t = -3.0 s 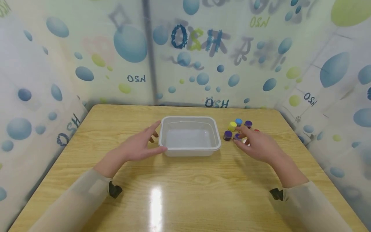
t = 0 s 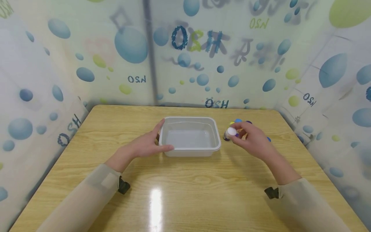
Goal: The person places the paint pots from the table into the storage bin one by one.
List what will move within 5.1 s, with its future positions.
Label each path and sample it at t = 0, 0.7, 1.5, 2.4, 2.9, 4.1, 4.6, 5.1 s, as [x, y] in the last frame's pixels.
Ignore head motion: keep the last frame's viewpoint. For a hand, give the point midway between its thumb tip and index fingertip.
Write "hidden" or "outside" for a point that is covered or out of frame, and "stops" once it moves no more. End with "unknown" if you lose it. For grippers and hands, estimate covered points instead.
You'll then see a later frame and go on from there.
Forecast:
white-lidded paint pot: [230, 133] [204, 123] [178, 128] [174, 134] [172, 132] stops
right hand: [228, 133] [200, 124] [173, 129] [170, 134] [170, 132] [204, 124] [240, 134] [257, 144]

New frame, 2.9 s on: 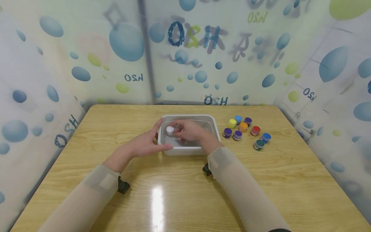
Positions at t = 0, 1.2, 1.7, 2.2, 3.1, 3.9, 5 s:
dark green paint pot: [259, 145] [259, 145] [259, 145] [259, 145] [259, 147] [256, 142] [210, 125]
right hand: [168, 131] [202, 122] [240, 131] [257, 141] [255, 145] [252, 142] [207, 125]

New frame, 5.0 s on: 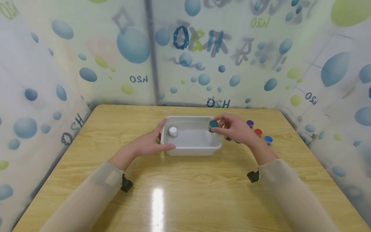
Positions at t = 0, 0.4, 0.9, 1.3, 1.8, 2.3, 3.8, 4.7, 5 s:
dark green paint pot: [213, 126] [193, 129] [177, 130] [176, 135] [175, 138] stops
right hand: [210, 127] [190, 130] [173, 130] [172, 135] [171, 137] [170, 137] [220, 133] [237, 137] [236, 136]

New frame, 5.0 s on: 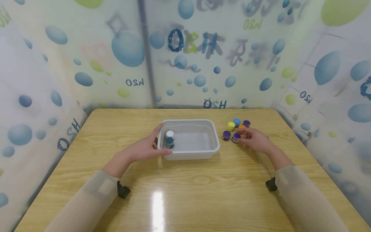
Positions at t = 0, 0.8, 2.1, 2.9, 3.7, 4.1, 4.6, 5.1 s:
purple paint pot: [236, 138] [219, 126] [171, 145] stops
right hand: [233, 137] [217, 127] [168, 146] [168, 147] [184, 135] [206, 134] [226, 137] [226, 135]

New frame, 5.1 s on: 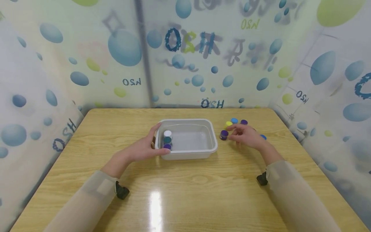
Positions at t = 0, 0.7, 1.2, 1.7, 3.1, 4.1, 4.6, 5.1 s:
purple paint pot: [224, 135] [224, 135] [226, 134] [228, 132] [184, 127] [178, 134] stops
right hand: [224, 134] [221, 135] [224, 135] [225, 133] [181, 128] [174, 134] stops

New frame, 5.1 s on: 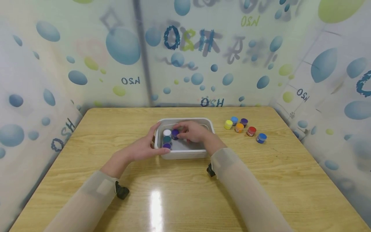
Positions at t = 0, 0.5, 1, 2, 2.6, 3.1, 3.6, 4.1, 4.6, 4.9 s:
blue paint pot: [261, 138] [261, 138] [261, 138] [261, 138] [261, 138] [254, 136] [233, 130] [207, 128] [187, 130] [180, 130]
right hand: [172, 133] [171, 126] [198, 120] [259, 134] [259, 138] [251, 135] [231, 130] [205, 128] [184, 130] [177, 131]

